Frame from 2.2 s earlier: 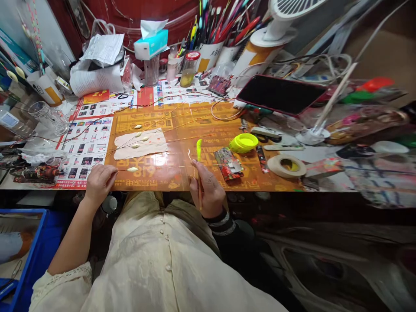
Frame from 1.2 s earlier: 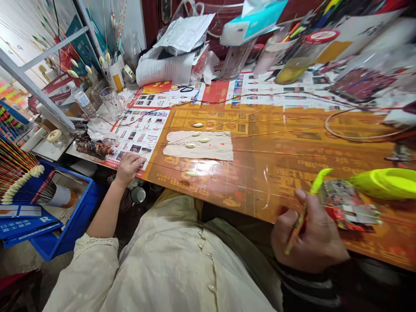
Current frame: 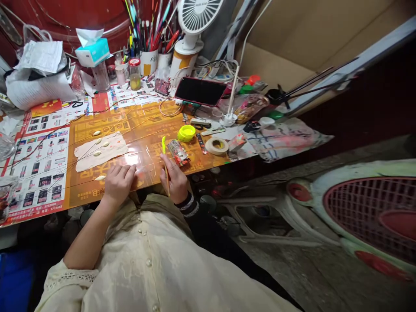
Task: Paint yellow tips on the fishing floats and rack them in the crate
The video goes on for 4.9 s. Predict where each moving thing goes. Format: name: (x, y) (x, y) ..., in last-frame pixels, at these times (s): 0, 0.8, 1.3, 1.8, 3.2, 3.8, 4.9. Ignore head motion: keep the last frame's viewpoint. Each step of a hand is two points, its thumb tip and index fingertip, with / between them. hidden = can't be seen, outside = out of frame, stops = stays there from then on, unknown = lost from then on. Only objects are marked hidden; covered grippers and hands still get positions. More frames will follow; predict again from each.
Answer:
paintbrush with yellow tip: (166, 165) (194, 161) (243, 141) (215, 121) (235, 125) (197, 180) (192, 179)
left hand: (136, 174)/(137, 167) (135, 171)/(138, 163) (134, 170)/(136, 162) (135, 169)/(136, 161) (141, 167)/(143, 159) stops
right hand: (163, 172)/(164, 156) (192, 171)/(192, 154) (233, 136)/(224, 132) (205, 121)/(197, 125) (229, 119)/(212, 122) (190, 179)/(191, 169) (185, 177)/(183, 166)

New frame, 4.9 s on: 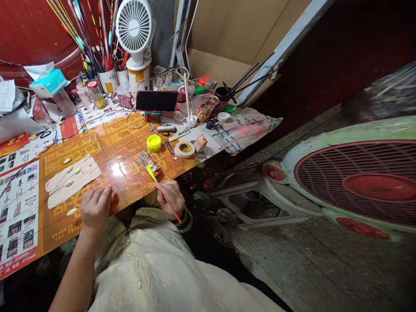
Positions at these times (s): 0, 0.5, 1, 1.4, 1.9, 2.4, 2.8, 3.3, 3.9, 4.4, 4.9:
paintbrush with yellow tip: (164, 194) (166, 197) (155, 202) (156, 201) (149, 210) (147, 208) (149, 210) (141, 214) (142, 213) (135, 220) (134, 218)
right hand: (159, 193)/(152, 184) (161, 194)/(156, 186) (151, 198)/(146, 192) (152, 198)/(146, 190) (145, 207)/(139, 201) (144, 206)/(137, 198) (145, 207)/(139, 200) (138, 211)/(131, 205) (139, 211)/(132, 204) (134, 217)/(124, 212) (133, 215)/(124, 208)

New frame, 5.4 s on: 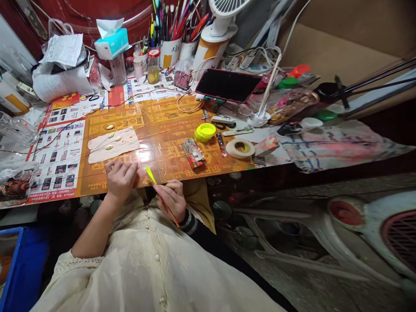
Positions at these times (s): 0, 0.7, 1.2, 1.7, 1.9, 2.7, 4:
paintbrush with yellow tip: (162, 197) (159, 193) (153, 199) (150, 196) (150, 196) (144, 199) (137, 200)
left hand: (136, 169)/(138, 165) (133, 170)/(135, 167) (131, 171)/(132, 167) (129, 171)/(131, 167) (129, 172)/(130, 167) (121, 175)/(123, 169) (116, 177)/(117, 169)
right hand: (159, 194)/(155, 186) (156, 192)/(151, 183) (150, 196)/(145, 188) (148, 194)/(141, 186) (148, 194)/(142, 185) (141, 196)/(135, 189) (137, 197)/(127, 192)

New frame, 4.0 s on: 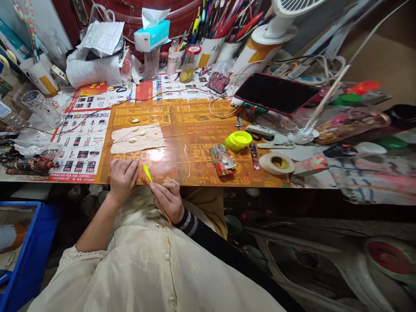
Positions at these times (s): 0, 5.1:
paintbrush with yellow tip: (157, 195) (193, 188)
left hand: (137, 169)/(140, 161) (135, 133)/(135, 129)
right hand: (156, 192)/(150, 185) (188, 186)/(186, 174)

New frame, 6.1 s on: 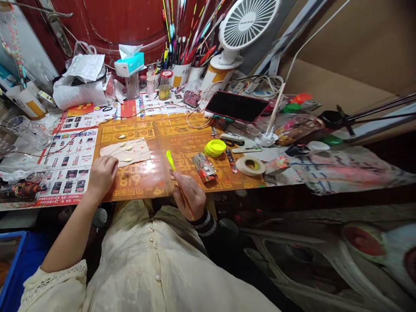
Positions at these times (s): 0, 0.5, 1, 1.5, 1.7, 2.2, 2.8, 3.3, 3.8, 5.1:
paintbrush with yellow tip: (179, 182) (174, 180) (186, 186) (183, 187) (183, 187) (181, 173) (184, 173) (184, 182) (150, 210) (148, 208)
thin fishing float with cream body: (127, 160) (119, 181) (129, 185) (126, 187) (125, 187) (121, 178) (125, 176) (125, 181) hidden hidden
left hand: (116, 163)/(119, 162) (105, 187)/(110, 182) (81, 194)/(89, 187) (78, 194)/(85, 187) (79, 194)/(87, 188) (75, 186)/(79, 177) (111, 182)/(115, 172) (119, 186)/(122, 177) (128, 185)/(131, 176) (128, 185)/(131, 176)
right hand: (175, 189)/(175, 174) (169, 186)/(171, 171) (179, 190)/(183, 175) (177, 190)/(180, 176) (178, 190)/(180, 176) (178, 181)/(180, 166) (180, 179)/(184, 162) (179, 187)/(182, 172) (148, 208)/(142, 200) (147, 205)/(140, 198)

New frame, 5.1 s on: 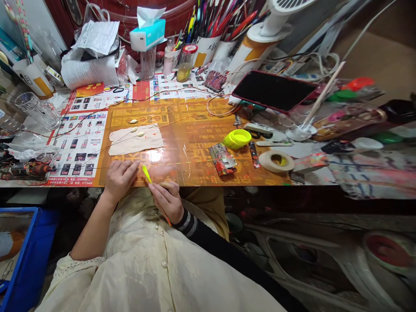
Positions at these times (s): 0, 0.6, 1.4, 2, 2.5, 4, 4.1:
paintbrush with yellow tip: (157, 196) (160, 198) (162, 195) (165, 196) (171, 193) (180, 201) (180, 202)
right hand: (155, 193)/(150, 185) (157, 195)/(155, 188) (159, 191)/(157, 183) (160, 193)/(161, 184) (167, 191)/(164, 182) (175, 199)/(174, 191) (175, 199)/(173, 191)

